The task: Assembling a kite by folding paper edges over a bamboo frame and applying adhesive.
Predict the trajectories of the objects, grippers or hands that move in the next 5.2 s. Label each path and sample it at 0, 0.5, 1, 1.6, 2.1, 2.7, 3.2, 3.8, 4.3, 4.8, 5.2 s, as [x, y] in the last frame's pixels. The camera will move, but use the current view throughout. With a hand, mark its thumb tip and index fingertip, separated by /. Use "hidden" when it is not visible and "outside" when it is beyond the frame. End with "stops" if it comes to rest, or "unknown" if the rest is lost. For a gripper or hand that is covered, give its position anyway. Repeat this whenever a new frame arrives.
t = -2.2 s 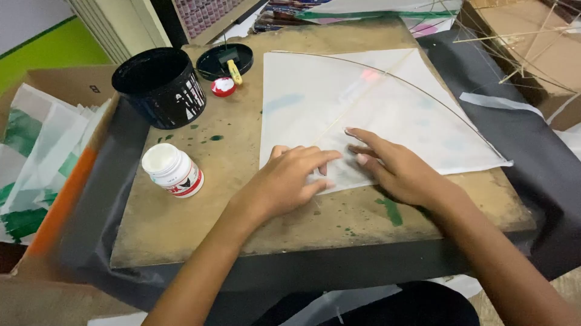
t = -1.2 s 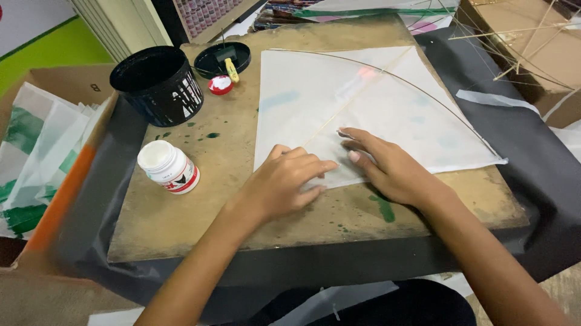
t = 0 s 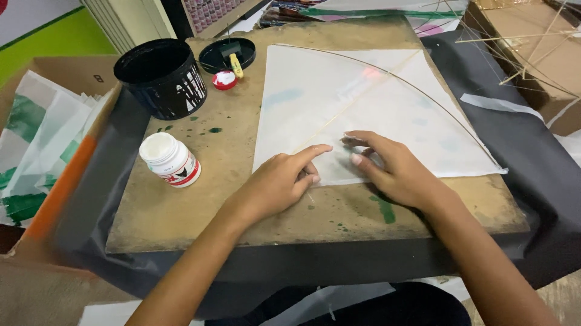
left hand: [313, 178]/[331, 147] [310, 176]/[326, 143] [316, 179]/[329, 148] [311, 179]/[325, 147] [327, 174]/[323, 139] [300, 161]/[303, 138] [291, 191]/[300, 172] [285, 187]/[296, 161] [280, 181]/[290, 149] [293, 179]/[298, 143] [295, 181]/[285, 137]
right hand: [356, 158]/[345, 135] [342, 178]/[339, 146] [338, 178]/[336, 149] [349, 178]/[342, 146] [343, 175]/[340, 145] [362, 163]/[350, 135] [347, 167]/[337, 139] [300, 182]/[299, 161] [301, 180]/[303, 156] [306, 179]/[306, 151] [338, 177]/[340, 137]

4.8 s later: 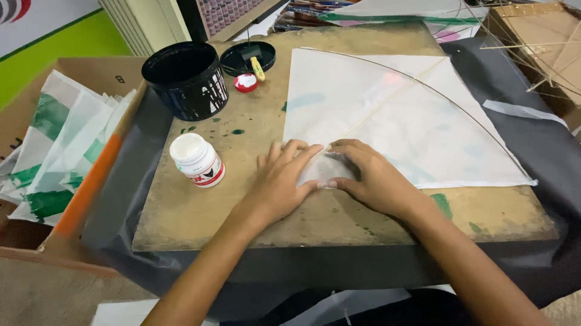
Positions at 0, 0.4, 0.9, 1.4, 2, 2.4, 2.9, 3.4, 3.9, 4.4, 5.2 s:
white paper kite with bamboo frame: [385, 116] [385, 115] [384, 115] [386, 115] [382, 122] [387, 122] [386, 124] [386, 127] [394, 131] [399, 126] [395, 141]
left hand: [318, 183]/[323, 146] [320, 184]/[309, 140] [335, 181]/[326, 140] [301, 172]/[298, 133] [282, 186]/[282, 150] [276, 187]/[276, 147] [270, 181]/[275, 143] [278, 183]/[272, 138] [330, 178]/[343, 159] [423, 193]/[417, 160] [343, 157]/[342, 127]
right hand: [331, 182]/[330, 154] [362, 181]/[364, 141] [348, 185]/[349, 148] [368, 177]/[360, 141] [293, 183]/[294, 145] [285, 185]/[285, 144] [287, 184]/[286, 138] [295, 167]/[290, 138] [367, 169]/[361, 144] [443, 199]/[449, 150] [472, 190]/[460, 158]

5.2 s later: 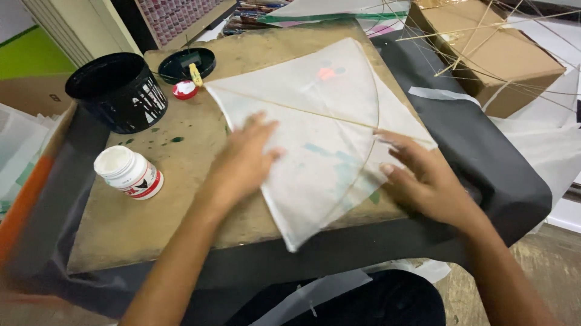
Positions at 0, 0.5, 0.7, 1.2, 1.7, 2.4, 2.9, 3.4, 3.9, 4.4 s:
white paper kite with bamboo frame: [320, 131] [315, 124] [315, 123] [325, 123] [327, 121] [319, 115] [321, 122] [319, 118] [341, 133] [356, 131]
left hand: [278, 152]/[275, 123] [312, 174]/[305, 134] [302, 180]/[300, 140] [296, 182]/[290, 141] [285, 172]/[287, 134] [267, 145]/[260, 111] [277, 160]/[266, 121] [271, 146]/[256, 118] [285, 157]/[277, 130] [251, 131]/[247, 112]
right hand: [384, 168]/[374, 141] [356, 179]/[344, 150] [358, 174]/[346, 143] [353, 194]/[337, 154] [341, 187]/[328, 153] [325, 164]/[308, 137] [323, 167]/[307, 140] [310, 160]/[294, 135] [296, 176]/[295, 145] [284, 139]/[277, 109]

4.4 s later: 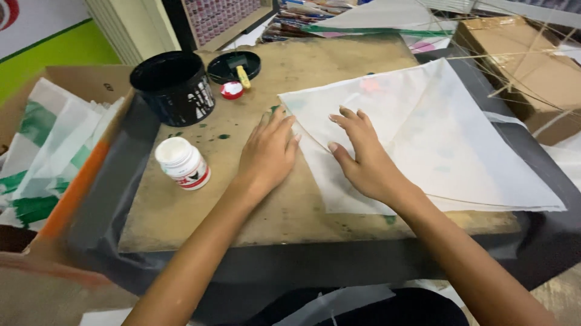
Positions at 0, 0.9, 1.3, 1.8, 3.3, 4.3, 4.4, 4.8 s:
white paper kite with bamboo frame: [407, 145] [353, 139] [353, 139] [353, 139] [353, 139] [418, 142] stops
white glue jar with red label: [182, 164] [183, 166] [201, 160] [210, 160] [207, 159] [187, 161] stops
left hand: [298, 135]/[294, 117] [139, 137]/[147, 118] [161, 129]/[179, 108] [190, 140]/[184, 111] [183, 137]/[173, 112] [269, 134]/[278, 126] [274, 135]/[284, 128] [276, 121]/[289, 111]
right hand: [332, 146]/[328, 117] [179, 178]/[170, 161] [216, 180]/[202, 166] [234, 190]/[229, 179] [236, 182]/[211, 160] [328, 167]/[314, 141] [334, 167]/[324, 142] [302, 151]/[302, 128]

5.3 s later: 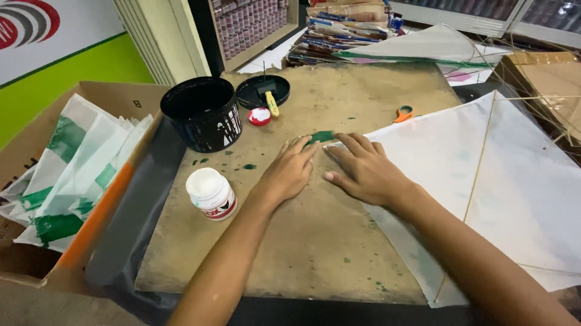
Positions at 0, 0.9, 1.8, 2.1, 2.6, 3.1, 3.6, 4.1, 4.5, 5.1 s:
white paper kite with bamboo frame: [472, 194] [471, 193] [470, 192] [470, 191] [469, 194] [467, 192] [466, 192] [466, 189] stops
left hand: [308, 159]/[320, 141] [315, 165]/[316, 143] [315, 165]/[316, 142] [317, 165]/[324, 141] [322, 166]/[327, 148] [321, 165]/[327, 148] [325, 160]/[331, 139] [335, 190]/[348, 173] [338, 192]/[348, 176] [338, 187]/[350, 173]
right hand: [326, 175]/[328, 150] [324, 182]/[332, 164] [324, 180]/[333, 163] [329, 176]/[336, 152] [331, 189]/[336, 165] [342, 210]/[351, 185] [359, 211]/[358, 178] [356, 216]/[354, 186] [350, 225]/[356, 190] [378, 231]/[373, 195]

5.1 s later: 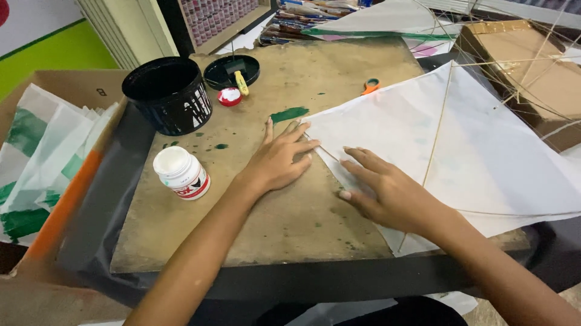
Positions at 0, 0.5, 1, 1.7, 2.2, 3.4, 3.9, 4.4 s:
white glue jar with red label: [182, 173] [182, 173] [182, 173] [195, 180] [199, 191] [179, 182] stops
left hand: [308, 159]/[320, 146] [290, 132]/[301, 110] [155, 157]/[162, 139] [159, 159]/[182, 141] [181, 179]/[188, 152] [127, 154]/[142, 131] [254, 166]/[259, 148] [327, 165]/[327, 145]
right hand: [345, 195]/[340, 163] [333, 174]/[320, 148] [205, 186]/[189, 164] [214, 206]/[208, 190] [235, 228]/[217, 207] [245, 189]/[224, 163] [347, 193]/[330, 168] [345, 218]/[341, 179]

